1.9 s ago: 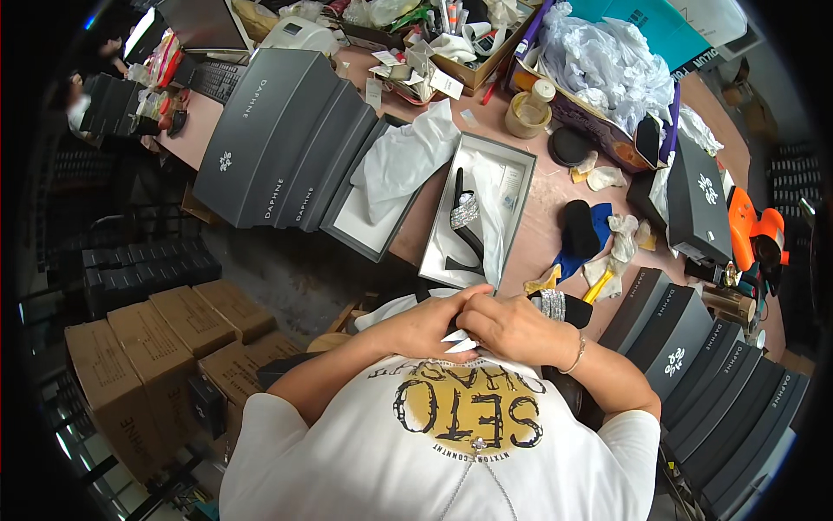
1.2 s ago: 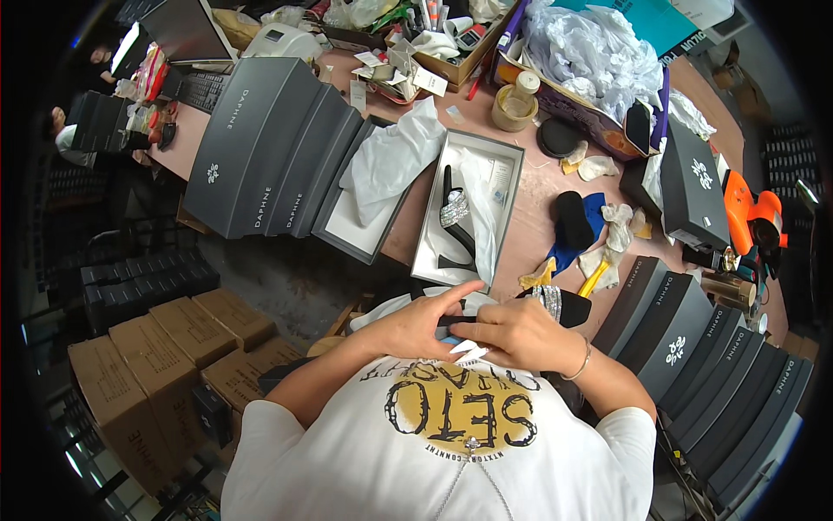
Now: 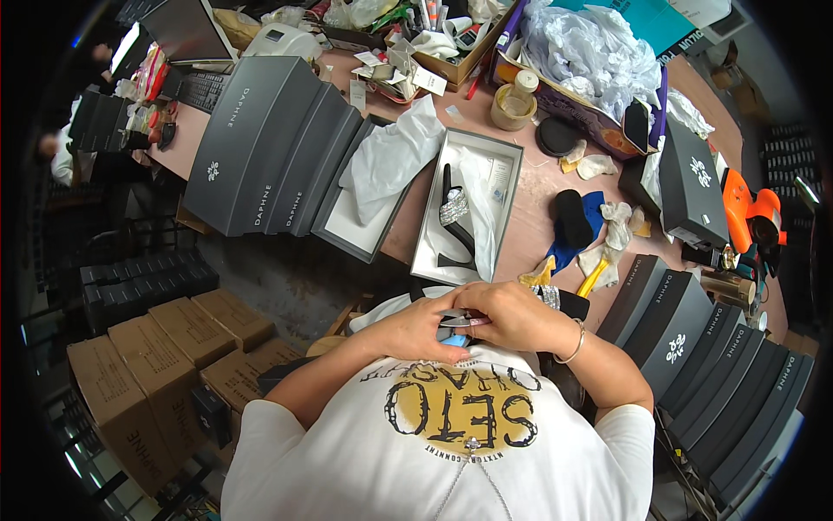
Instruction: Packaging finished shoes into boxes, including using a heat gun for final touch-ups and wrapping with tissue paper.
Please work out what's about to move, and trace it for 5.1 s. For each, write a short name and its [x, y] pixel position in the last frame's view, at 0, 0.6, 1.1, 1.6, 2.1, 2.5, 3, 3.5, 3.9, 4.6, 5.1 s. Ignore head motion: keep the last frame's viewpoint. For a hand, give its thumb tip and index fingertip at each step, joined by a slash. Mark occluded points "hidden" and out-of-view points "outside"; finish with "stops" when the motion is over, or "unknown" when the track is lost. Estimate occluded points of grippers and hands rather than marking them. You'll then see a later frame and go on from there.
black high-heeled sandal with rhinestone strap: [518, 317] [500, 323] stops
small pink thread snips: [465, 322] [479, 314] [472, 315] [472, 316] [471, 316] [470, 316] [470, 312] [471, 315] [474, 299] [468, 318] [467, 318]
right hand: [469, 332]/[462, 312] [495, 328]/[486, 297] [490, 327]/[475, 308] [495, 327]/[474, 308] [490, 328]/[474, 312] [493, 329]/[475, 311] [491, 327]/[475, 312] [487, 329]/[474, 312] [487, 309]/[471, 289] [486, 329]/[473, 316] [482, 331]/[469, 316]

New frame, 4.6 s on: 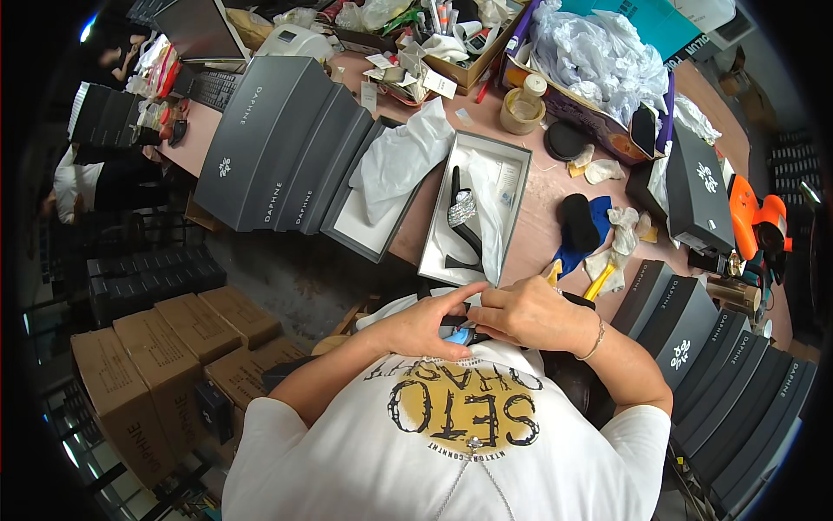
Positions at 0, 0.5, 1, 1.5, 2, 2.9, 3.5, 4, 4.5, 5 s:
black high-heeled sandal with rhinestone strap: [501, 328] [500, 328] [501, 328] [504, 323] [513, 319] [510, 309] [523, 304] [523, 306] stops
small pink thread snips: [474, 317] [473, 318] [469, 319] [525, 252] [562, 214] [528, 230] stops
left hand: [465, 355]/[483, 282] [464, 356]/[481, 284] [468, 352]/[482, 281] [471, 350]/[489, 288] [458, 317]/[479, 315] [445, 323]/[477, 308] [453, 343]/[488, 311] [460, 337]/[479, 313] [460, 333]/[479, 312] [451, 334]/[476, 315]
right hand: [491, 329]/[479, 316] [487, 331]/[474, 316] [484, 331]/[474, 311] [520, 264]/[517, 241] [555, 227]/[565, 209] [578, 234]/[540, 228] [625, 264]/[585, 238] [625, 262]/[583, 241] [618, 260]/[580, 240] [612, 260]/[574, 241]

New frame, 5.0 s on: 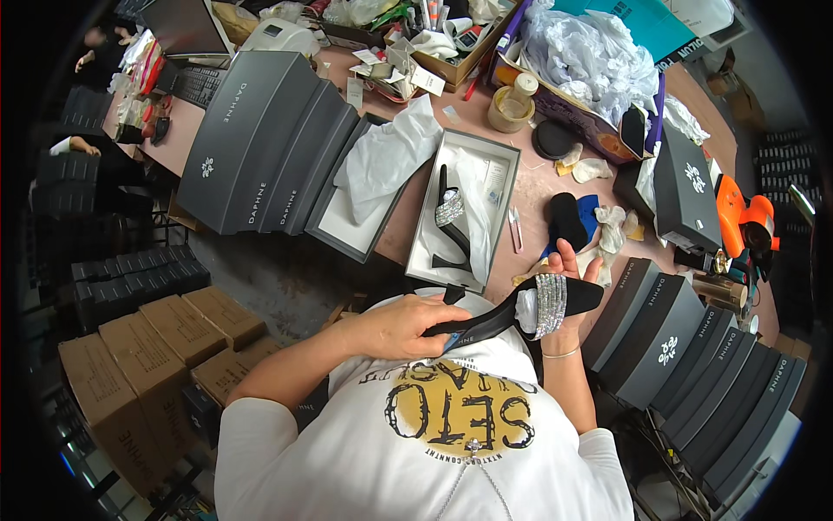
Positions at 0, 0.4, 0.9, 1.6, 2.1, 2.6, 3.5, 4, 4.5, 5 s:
black high-heeled sandal with rhinestone strap: [509, 311] [510, 304] [493, 267] [489, 272] [497, 257] [566, 252] [690, 224] [714, 194] [741, 202] [735, 191]
left hand: [442, 336]/[467, 317] [453, 335]/[464, 297] [418, 206]/[435, 229] [458, 194]/[459, 193] [499, 205]/[474, 147] [572, 170]/[571, 153] [705, 178]/[695, 201] [728, 159]/[722, 169] [748, 192]/[749, 187] [752, 170]/[743, 183]
right hand: [601, 261]/[563, 242] [615, 276]/[584, 259] [570, 273]/[562, 250] [530, 318]/[530, 281] [517, 314]/[522, 277] [561, 312]/[570, 281] [719, 201]/[726, 207] [745, 192]/[736, 185] [755, 199]/[760, 195] [734, 185]/[750, 179]

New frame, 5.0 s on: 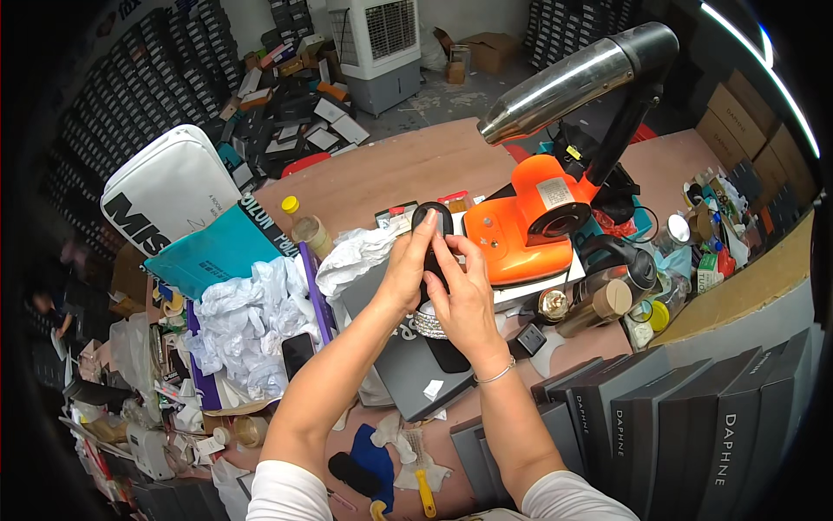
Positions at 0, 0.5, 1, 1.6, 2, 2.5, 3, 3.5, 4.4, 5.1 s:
black high-heeled sandal with rhinestone strap: [437, 284] [430, 258] [432, 243] [432, 241] [429, 242] [432, 241] stops
left hand: [431, 217]/[450, 238] [425, 189]/[436, 204] [434, 167]/[437, 185] [433, 164]/[438, 186] [429, 166]/[436, 186] [433, 164]/[439, 185] [436, 166]/[440, 186] [439, 165]/[443, 186] [425, 157]/[445, 186] [445, 161]/[421, 161]
right hand: [430, 277]/[436, 236] [432, 268]/[453, 230] [428, 272]/[446, 238] [431, 270]/[446, 240] [427, 273]/[440, 244] [429, 272]/[440, 244] [427, 273]/[439, 246] [429, 273]/[440, 246] [426, 273]/[438, 248] [429, 277]/[439, 255]

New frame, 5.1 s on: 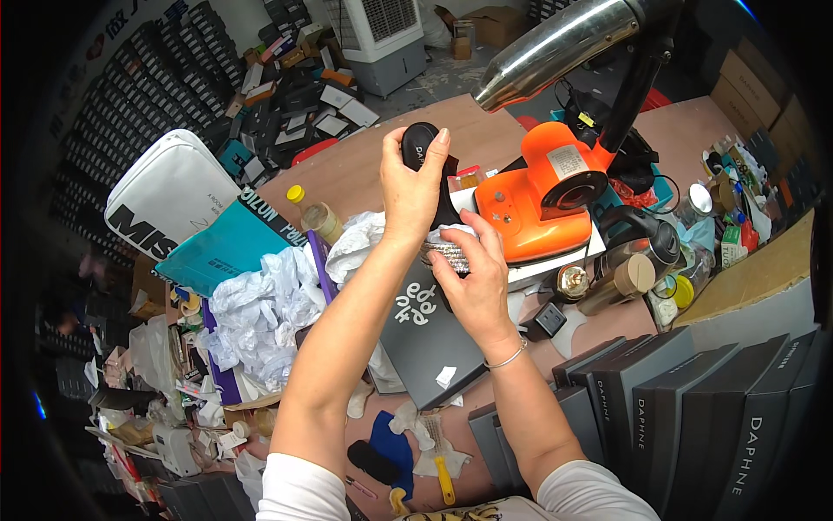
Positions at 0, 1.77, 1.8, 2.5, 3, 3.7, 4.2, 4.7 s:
black high-heeled sandal with rhinestone strap: [442, 218] [444, 228] [445, 229] [387, 487] outside outside stops
left hand: [445, 133]/[421, 137] [405, 164]/[430, 173] [406, 162]/[432, 170] [334, 457]/[330, 426] outside outside outside outside
right hand: [436, 258]/[447, 234] [494, 231]/[507, 209] [505, 229]/[519, 208] [501, 231]/[509, 199] outside outside outside outside

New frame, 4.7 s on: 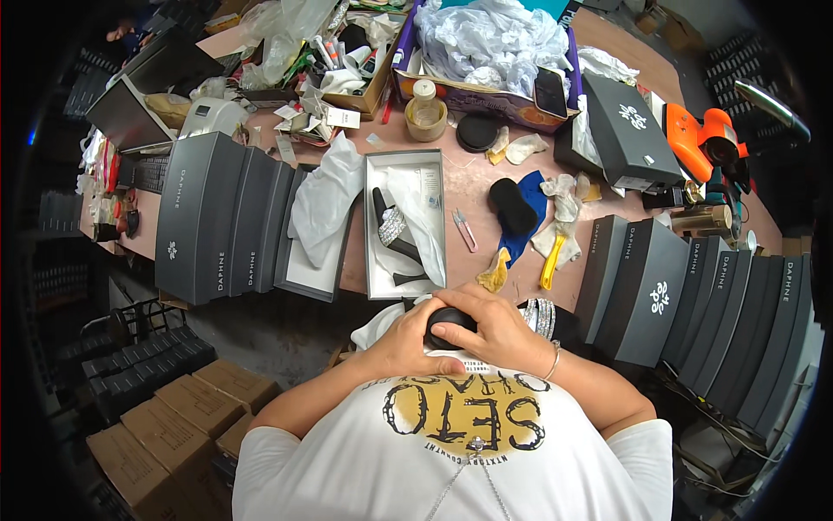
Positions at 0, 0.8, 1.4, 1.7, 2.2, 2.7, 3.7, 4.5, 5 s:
left hand: [465, 371]/[452, 303] [438, 312]/[446, 312] [443, 327]/[448, 320] [457, 332]/[448, 329] [461, 328]/[451, 323] [480, 334]/[455, 326] [427, 325]/[447, 309] [452, 330]/[449, 325] [470, 261]/[480, 270]
right hand: [440, 330]/[441, 299] [473, 308]/[473, 306] [474, 336]/[463, 329] [471, 340]/[465, 328] [488, 344]/[495, 317] [483, 350]/[496, 326] [491, 353]/[499, 326] [483, 355]/[499, 328] [489, 337]/[497, 318]

